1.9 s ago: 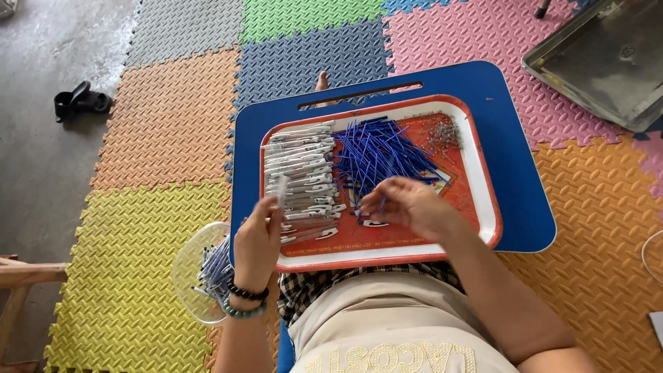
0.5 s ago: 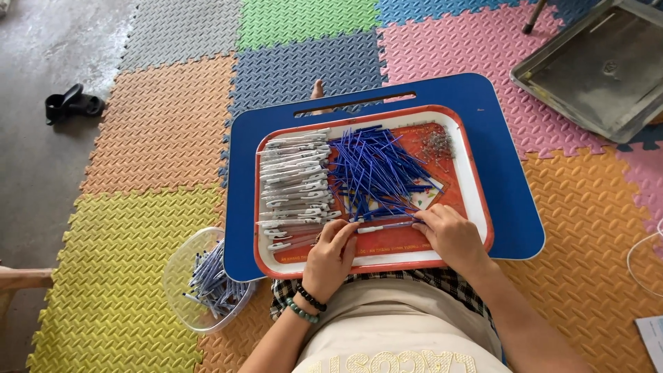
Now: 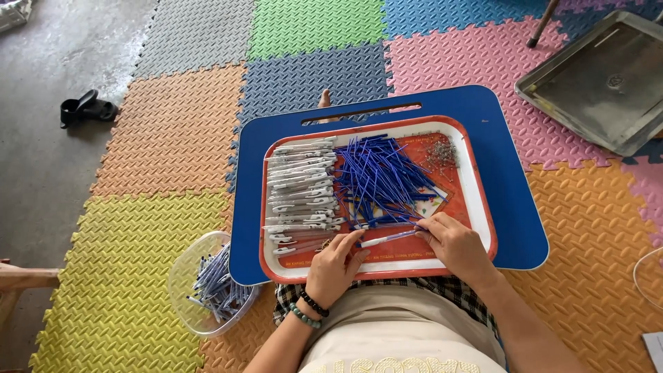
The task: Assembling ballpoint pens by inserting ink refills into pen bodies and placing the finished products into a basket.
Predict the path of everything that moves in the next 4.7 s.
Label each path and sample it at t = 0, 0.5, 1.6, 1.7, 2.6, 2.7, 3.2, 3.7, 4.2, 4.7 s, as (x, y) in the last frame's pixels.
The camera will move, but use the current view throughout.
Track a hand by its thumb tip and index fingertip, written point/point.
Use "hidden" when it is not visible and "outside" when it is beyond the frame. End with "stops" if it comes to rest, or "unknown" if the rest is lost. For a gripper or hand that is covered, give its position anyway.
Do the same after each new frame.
white and clear pen: (387, 238) (369, 237) (358, 246) (358, 247) (359, 246) (357, 246) (355, 258) (348, 267) (344, 257) (350, 250)
thin blue ink refill: hidden hidden (397, 227) (397, 228) (395, 237) (408, 223) (398, 194) (418, 162) (398, 163) (359, 220)
thin blue ink refill: hidden hidden hidden hidden hidden hidden (366, 215) (377, 207) (358, 213) hidden
left hand: (368, 251)/(364, 231) (354, 237)/(357, 229) (354, 246)/(356, 216) (353, 247)/(355, 216) (355, 244)/(357, 216) (353, 244)/(356, 220) (355, 257)/(363, 237) (349, 264)/(353, 235) (346, 251)/(344, 239) (349, 239)/(346, 229)
right hand: (419, 232)/(418, 227) (402, 244)/(402, 237) (368, 242)/(368, 234) (367, 241)/(368, 233) (364, 239)/(367, 234) (378, 225)/(379, 212) (371, 202)/(366, 206) (397, 159)/(393, 160) (376, 165)/(377, 162) (354, 234)/(353, 228)

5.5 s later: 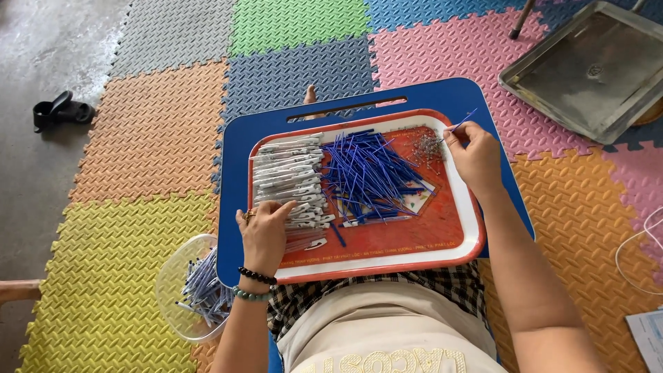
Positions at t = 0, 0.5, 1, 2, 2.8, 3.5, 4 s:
white and clear pen: (377, 221) (378, 220) (373, 225) (340, 247) (347, 246) (348, 254) (339, 261)
thin blue ink refill: (457, 124) (409, 196) (417, 191) (376, 231) (378, 252) (398, 231) (410, 217)
short blue pen plunger: hidden hidden hidden (332, 202) (337, 207) (370, 191) (393, 181)
left hand: (282, 217)/(291, 208) (347, 230)/(346, 221) (346, 236)/(345, 227) (325, 225)/(336, 208) (337, 227)/(339, 207) (342, 233)/(346, 217) (339, 239)/(345, 221)
right hand: (443, 133)/(447, 136) (408, 207)/(405, 204) (411, 209)/(409, 205) (349, 239)/(347, 235) (348, 244)/(353, 243) (352, 214)/(351, 215) (408, 162)/(400, 164)

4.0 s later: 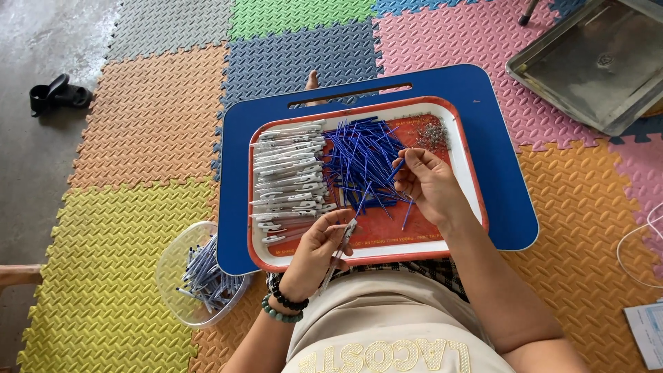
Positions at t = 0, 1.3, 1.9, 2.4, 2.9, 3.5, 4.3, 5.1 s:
white and clear pen: (340, 252) (341, 201) (367, 200) (353, 190) (353, 190) (353, 190) (353, 189) hidden
thin blue ink refill: (362, 202) (456, 120) (457, 121) (447, 171) (463, 170) hidden hidden hidden
bunch of white and blue pens: hidden hidden hidden hidden (206, 257) (158, 268) (128, 295) (184, 189)
left hand: (339, 229)/(346, 211) (354, 196)/(356, 180) (393, 219)/(395, 187) (202, 278)/(176, 267) (237, 250)/(225, 258) (181, 267)/(178, 261) (137, 278)/(127, 282) (203, 186)/(188, 182)
right hand: (410, 152)/(402, 154) (447, 121)/(445, 131) (453, 132)/(448, 124) (442, 174)/(441, 170) (455, 175)/(455, 171) (445, 198)/(439, 184) (380, 185)/(379, 179) (375, 203)/(378, 189)

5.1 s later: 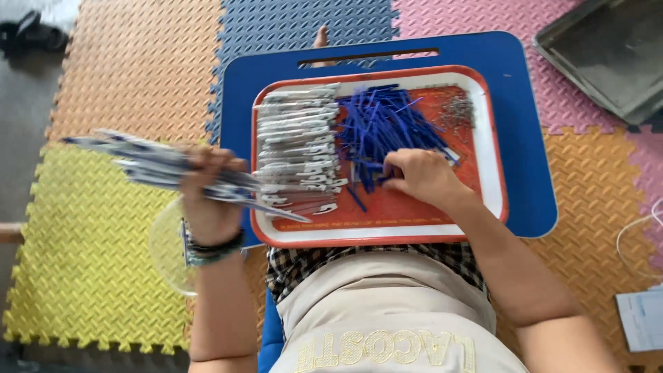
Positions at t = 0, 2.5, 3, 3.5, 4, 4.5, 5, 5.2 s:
thin blue ink refill: hidden hidden hidden hidden (430, 153) (403, 187) (412, 203) (409, 205)
bunch of white and blue pens: (181, 171) (422, 194) stops
white and clear pen: hidden hidden (377, 195) (403, 188) (368, 207) stops
right hand: (387, 187)/(391, 172) (378, 213)/(383, 206) (402, 190)/(406, 186) (399, 183)/(405, 182) (433, 151)/(406, 163) (379, 196)/(381, 191) (374, 204)/(380, 201) (373, 205)/(380, 203)

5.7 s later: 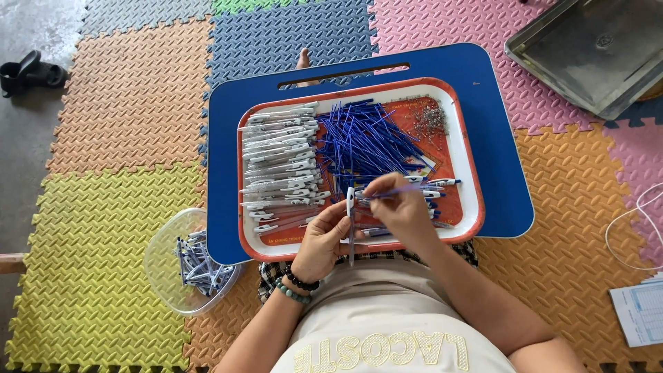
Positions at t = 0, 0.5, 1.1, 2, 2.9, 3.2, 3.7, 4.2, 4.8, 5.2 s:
thin blue ink refill: (392, 192) (388, 158) (398, 116) hidden (460, 110) (466, 106) hidden hidden hidden hidden
white and clear pen: (351, 224) (354, 230) (356, 236) (346, 228) (291, 232) (290, 230) (294, 236) (286, 236) hidden hidden
thin blue ink refill: hidden (364, 186) (372, 155) hidden hidden hidden hidden hidden hidden hidden
left hand: (347, 218)/(350, 201) (351, 224)/(357, 208) (353, 228)/(352, 194) (344, 215)/(346, 209) (300, 233)/(302, 225) (296, 236)/(301, 225) (316, 238)/(315, 227) (348, 232)/(349, 226) stops
right hand: (369, 203)/(369, 194) (372, 160)/(369, 167) (383, 104)/(380, 115) (361, 167)/(359, 159) (446, 120)/(452, 122) (449, 114)/(455, 120) (420, 177)/(413, 167) (395, 195)/(398, 189) (397, 185)/(399, 186) (403, 184)/(403, 181)

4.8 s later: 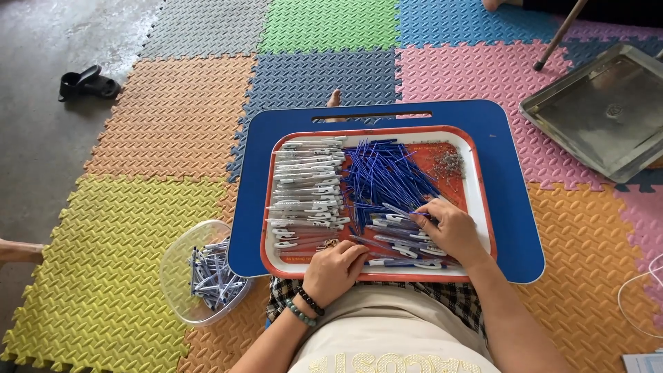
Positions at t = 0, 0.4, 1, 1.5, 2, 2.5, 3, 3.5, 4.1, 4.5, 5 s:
thin blue ink refill: hidden hidden hidden hidden hidden hidden (459, 212) (444, 222) (441, 227) (444, 238) (445, 238)
white and clear pen: (410, 216) (414, 214) (414, 211) (415, 212) (411, 217) (390, 249) (369, 245) (373, 245) (372, 249) stops
left hand: (365, 255)/(365, 251) (363, 254)/(365, 250) (363, 254)/(365, 251) (364, 255)/(365, 251) (360, 251)/(369, 248) (373, 261)/(383, 240) (366, 249)/(375, 237) (367, 251)/(376, 240) stops
right hand: (415, 213)/(416, 215) (420, 214)/(420, 211) (420, 212)/(422, 211) (420, 212)/(424, 210) (417, 223)/(419, 223) (387, 250)/(389, 230) (457, 200)/(439, 217) (415, 226)/(419, 224) (409, 229)/(412, 225) (412, 240)/(414, 230) (412, 239)/(415, 230)

